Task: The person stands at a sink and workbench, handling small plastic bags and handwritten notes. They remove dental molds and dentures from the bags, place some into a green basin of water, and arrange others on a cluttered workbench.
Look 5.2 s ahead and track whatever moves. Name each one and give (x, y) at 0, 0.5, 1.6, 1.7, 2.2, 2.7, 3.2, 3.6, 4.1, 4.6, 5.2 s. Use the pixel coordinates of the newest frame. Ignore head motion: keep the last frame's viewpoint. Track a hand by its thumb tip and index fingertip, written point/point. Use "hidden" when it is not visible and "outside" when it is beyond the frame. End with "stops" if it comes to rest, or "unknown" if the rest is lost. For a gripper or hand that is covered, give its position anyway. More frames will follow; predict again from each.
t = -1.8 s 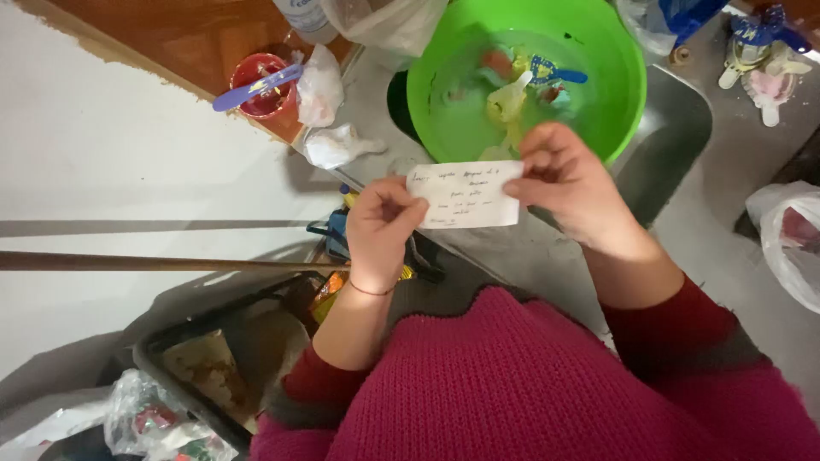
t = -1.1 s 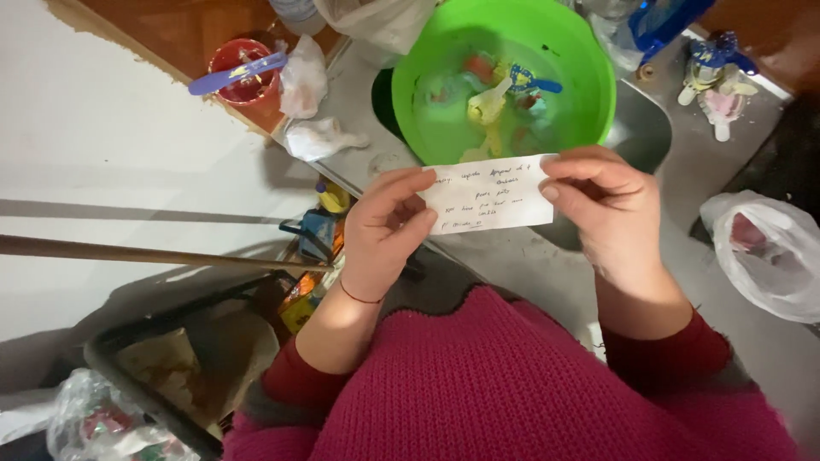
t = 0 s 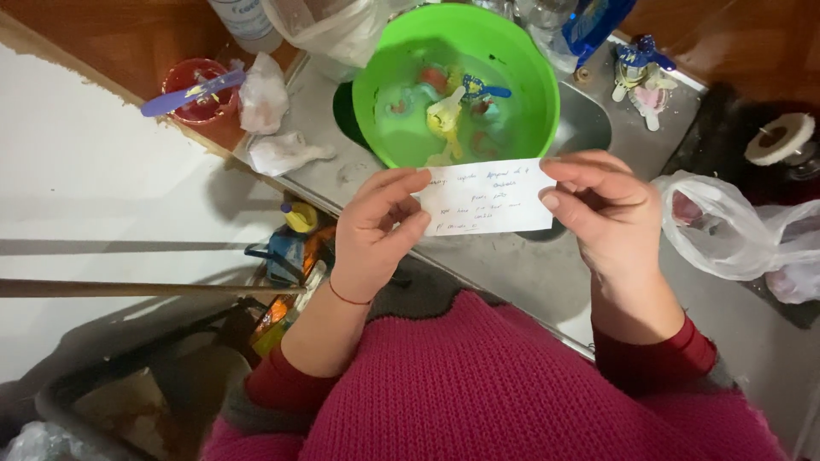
long handwritten paper note: (484, 197) (491, 197) (496, 196) (497, 196) (497, 192) (498, 195) (501, 197) (503, 198) stops
left hand: (424, 220)/(426, 181) (429, 220)/(430, 180) (433, 217)/(435, 180) (433, 216)/(435, 180) (434, 216)/(437, 177) stops
right hand: (545, 202)/(552, 169) (552, 200)/(560, 169) (562, 201)/(571, 170) (563, 200)/(572, 168) (563, 193)/(571, 160) (563, 194)/(571, 161) (565, 198)/(576, 165) (567, 200)/(577, 174) (569, 203)/(579, 174) stops

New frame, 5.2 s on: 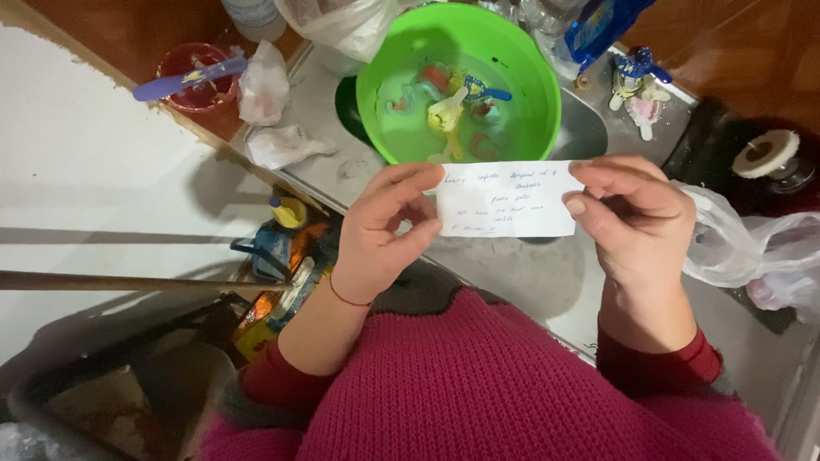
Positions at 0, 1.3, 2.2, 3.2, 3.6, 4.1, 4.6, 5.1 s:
long handwritten paper note: (506, 200) (462, 225) hidden hidden hidden hidden hidden hidden
small clear plastic bag: hidden (414, 228) (458, 226) (463, 209) (462, 234) (435, 221) (415, 231) hidden
left hand: (435, 225)/(440, 178) (380, 242)/(383, 224) (419, 244)/(430, 237) (410, 227)/(415, 202) (427, 255)/(438, 239) (417, 243)/(426, 222) (417, 255)/(424, 222) (382, 243)/(381, 227)
right hand: (569, 204)/(581, 181) (511, 228)/(499, 225) (480, 261)/(462, 252) (465, 249)/(453, 228) (484, 250)/(483, 243) (447, 255)/(434, 231) (453, 247)/(436, 225) (317, 212)/(299, 211)

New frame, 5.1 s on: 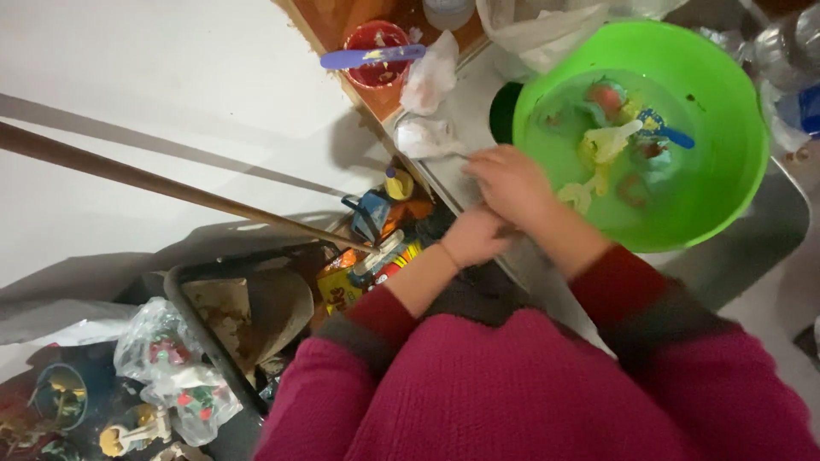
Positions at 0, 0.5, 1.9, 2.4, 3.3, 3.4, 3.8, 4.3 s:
small whitish knotted plastic bag: (428, 138) (424, 135) (408, 245) (413, 240) (443, 251) (449, 253) (440, 240) (446, 216)
left hand: (517, 240)/(525, 224) (414, 172)/(364, 114) (375, 294)/(341, 224) (374, 263)/(338, 225) (430, 253)/(429, 252) (431, 253)/(430, 250) (449, 257)/(451, 250) (451, 233)/(443, 214)
right hand: (482, 177)/(468, 167) (458, 151)/(455, 143) (448, 254)/(447, 268) (455, 258)/(462, 254) (453, 257)/(455, 247) (458, 257)/(465, 250) (460, 280)/(466, 274) (463, 236)/(469, 224)

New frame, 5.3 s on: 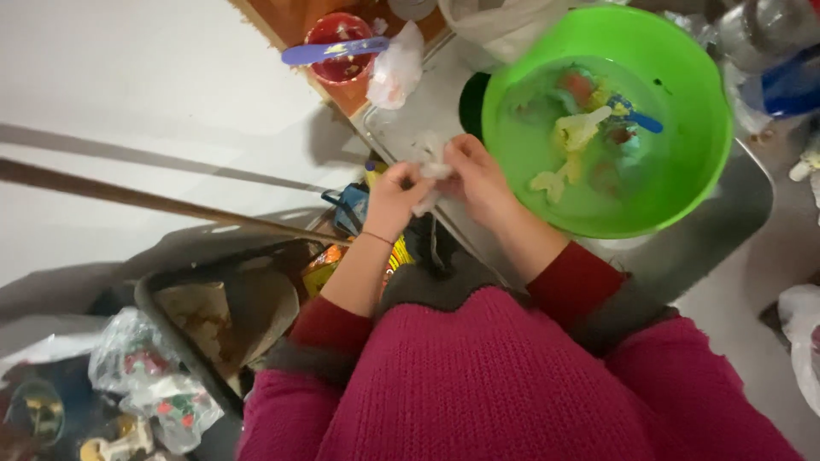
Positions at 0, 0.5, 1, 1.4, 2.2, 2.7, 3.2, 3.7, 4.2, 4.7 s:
small whitish knotted plastic bag: (429, 166) (446, 169) (427, 189) (426, 192) (432, 186) (432, 180) (432, 193) (392, 184) stops
short handwritten paper note: hidden hidden hidden hidden hidden hidden (465, 182) (435, 213) (421, 241) (384, 244)
left hand: (430, 184)/(421, 183) (434, 167)/(433, 168) (393, 165)/(394, 166) (419, 197)/(406, 169) (417, 204)/(426, 187) (412, 210)/(423, 189) (415, 209)/(422, 189) (429, 217)/(410, 188) (398, 228)/(405, 195) (326, 252)/(301, 226)
right hand: (444, 152)/(451, 150) (461, 175)/(473, 143) (487, 191)/(489, 181) (445, 197)/(442, 180) (453, 196)/(450, 188) (450, 210)/(447, 203) (476, 180)/(473, 173) (447, 227)/(443, 223) (447, 202)/(405, 221) (426, 227)/(420, 215)

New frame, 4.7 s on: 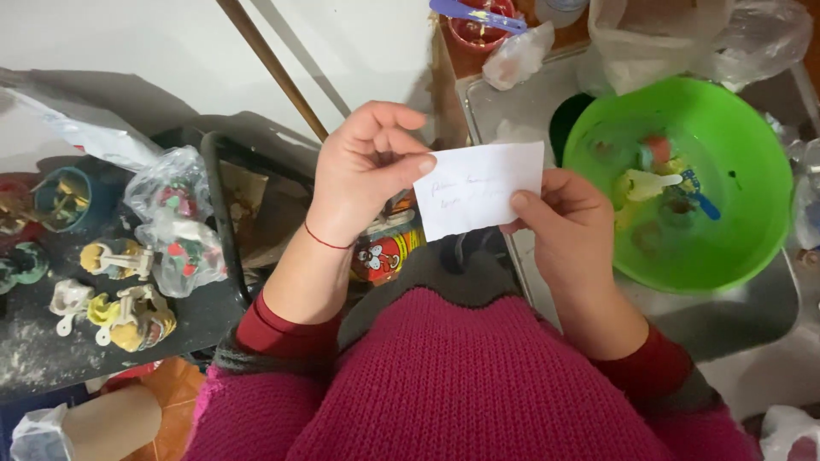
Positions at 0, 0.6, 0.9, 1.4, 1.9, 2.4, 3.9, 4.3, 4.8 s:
small whitish knotted plastic bag: (519, 134) (519, 134) (519, 134) (519, 134) (519, 134) (519, 134) (519, 134) (519, 134) (607, 133)
short handwritten paper note: (479, 190) (465, 193) (467, 194) (462, 199) (456, 201) (459, 203) (421, 220) (448, 218) (482, 215)
left hand: (428, 164)/(423, 126) (410, 164)/(399, 129) (410, 166)/(396, 131) (403, 168)/(387, 134) (394, 173)/(377, 139) (396, 175)/(379, 142) (393, 204)/(390, 186) (429, 202)/(427, 187) (472, 199)/(493, 180)
right hand: (520, 198)/(521, 184) (517, 203)/(510, 178) (520, 206)/(515, 175) (520, 209)/(517, 175) (517, 212)/(514, 174) (523, 211)/(516, 175) (480, 237)/(481, 208) (515, 235)/(514, 220) (549, 195)/(541, 181)

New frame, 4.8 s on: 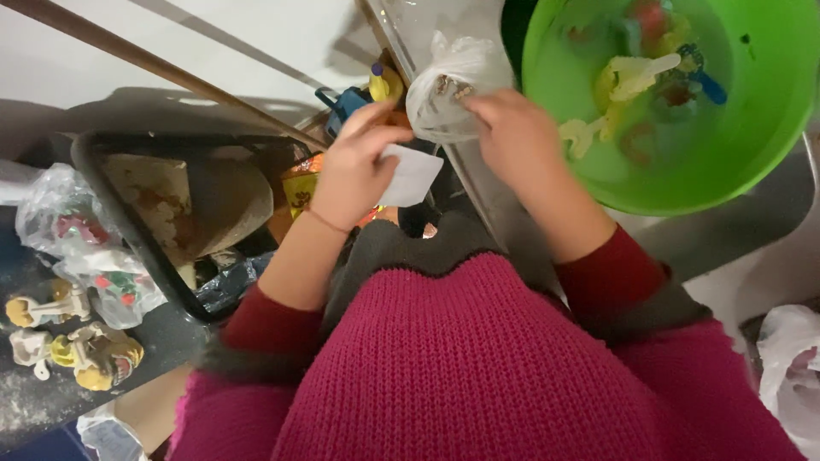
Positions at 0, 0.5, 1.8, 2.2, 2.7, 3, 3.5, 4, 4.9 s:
small whitish knotted plastic bag: (455, 87) (449, 72) (421, 61) (428, 62) (425, 61) (426, 59) (419, 58) (422, 38) (474, 44)
short handwritten paper note: (407, 175) (416, 169) (416, 177) (417, 177) (416, 173) (415, 171) (414, 172) (407, 168) (426, 181)
partial denture with metal clasps: (451, 88) (455, 85) (448, 81) (450, 81) (447, 78) (440, 75) (440, 74) (455, 84) (450, 85)
left hand: (391, 158)/(404, 130) (409, 142)/(423, 77) (410, 145)/(425, 84) (414, 145)/(426, 86) (408, 141)/(417, 82) (407, 141)/(415, 80) (407, 141)/(412, 79) (391, 144)/(389, 64) (399, 160)/(394, 67)
right hand: (485, 118)/(471, 102) (488, 90)/(466, 59) (475, 91)/(466, 60) (479, 93)/(471, 64) (479, 88)/(466, 61) (472, 88)/(455, 73) (467, 82)/(460, 78) (488, 101)/(482, 81) (494, 96)/(483, 81)

